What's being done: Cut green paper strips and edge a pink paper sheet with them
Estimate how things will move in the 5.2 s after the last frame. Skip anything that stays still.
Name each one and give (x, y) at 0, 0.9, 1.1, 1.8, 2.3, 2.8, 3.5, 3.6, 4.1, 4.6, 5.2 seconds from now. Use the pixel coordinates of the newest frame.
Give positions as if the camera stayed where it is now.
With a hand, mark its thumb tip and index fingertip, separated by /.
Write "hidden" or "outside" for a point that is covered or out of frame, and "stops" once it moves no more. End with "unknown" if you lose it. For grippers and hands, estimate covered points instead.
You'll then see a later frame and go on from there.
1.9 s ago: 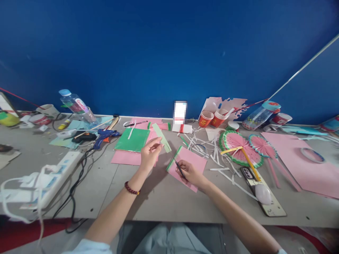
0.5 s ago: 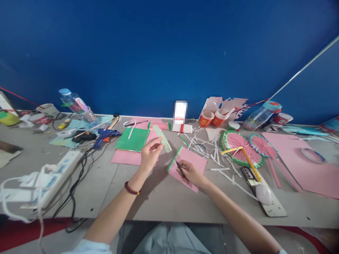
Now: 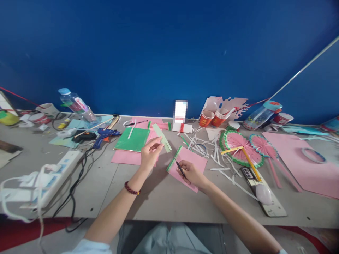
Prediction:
light green paper strip: (162, 138) (164, 138) (165, 139) (165, 139) (164, 138) (166, 139) (166, 140) (167, 140) (168, 141) stops
left hand: (163, 145)/(161, 138) (166, 146)/(164, 139) (166, 147)/(165, 139) (166, 147)/(164, 140) (166, 147)/(164, 138) (167, 148)/(165, 139) (167, 148)/(166, 140) (168, 148)/(166, 140) (169, 149)/(167, 140) stops

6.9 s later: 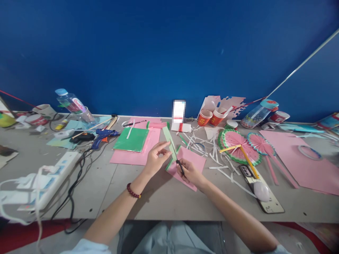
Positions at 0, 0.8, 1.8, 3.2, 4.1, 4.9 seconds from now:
black-handled scissors: (179, 162) (179, 161) (180, 159) (182, 158) stops
light green paper strip: (170, 143) (171, 145) (173, 146) (176, 148) (177, 149) (178, 151)
left hand: (171, 152)/(171, 143) (172, 153)/(172, 144) (174, 156)/(175, 147) (176, 158)/(178, 149) (177, 159)/(179, 151) (178, 160)/(180, 153)
right hand: (176, 163)/(179, 168) (177, 162)/(179, 168) (178, 161)/(180, 166) (179, 159)/(181, 163) stops

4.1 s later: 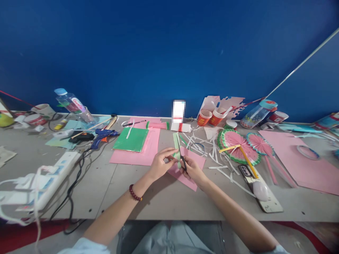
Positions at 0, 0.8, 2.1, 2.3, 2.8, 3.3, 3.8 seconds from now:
black-handled scissors: (182, 158) (183, 157) (192, 149) (198, 145) (206, 145) (205, 148) (203, 144)
light green paper strip: (177, 149) (178, 150) (150, 138) (145, 138) (146, 142) stops
left hand: (177, 159)/(179, 150) (177, 160)/(180, 153) (150, 141)/(150, 137) (147, 142)/(149, 137) (177, 167)/(179, 163) (177, 168)/(176, 159) (181, 174)/(182, 163)
right hand: (179, 158)/(181, 163) (180, 158)/(181, 163) (189, 152)/(190, 154) (198, 148)/(198, 149) (205, 146)/(209, 148) (207, 149)/(207, 150) (205, 151)/(199, 148)

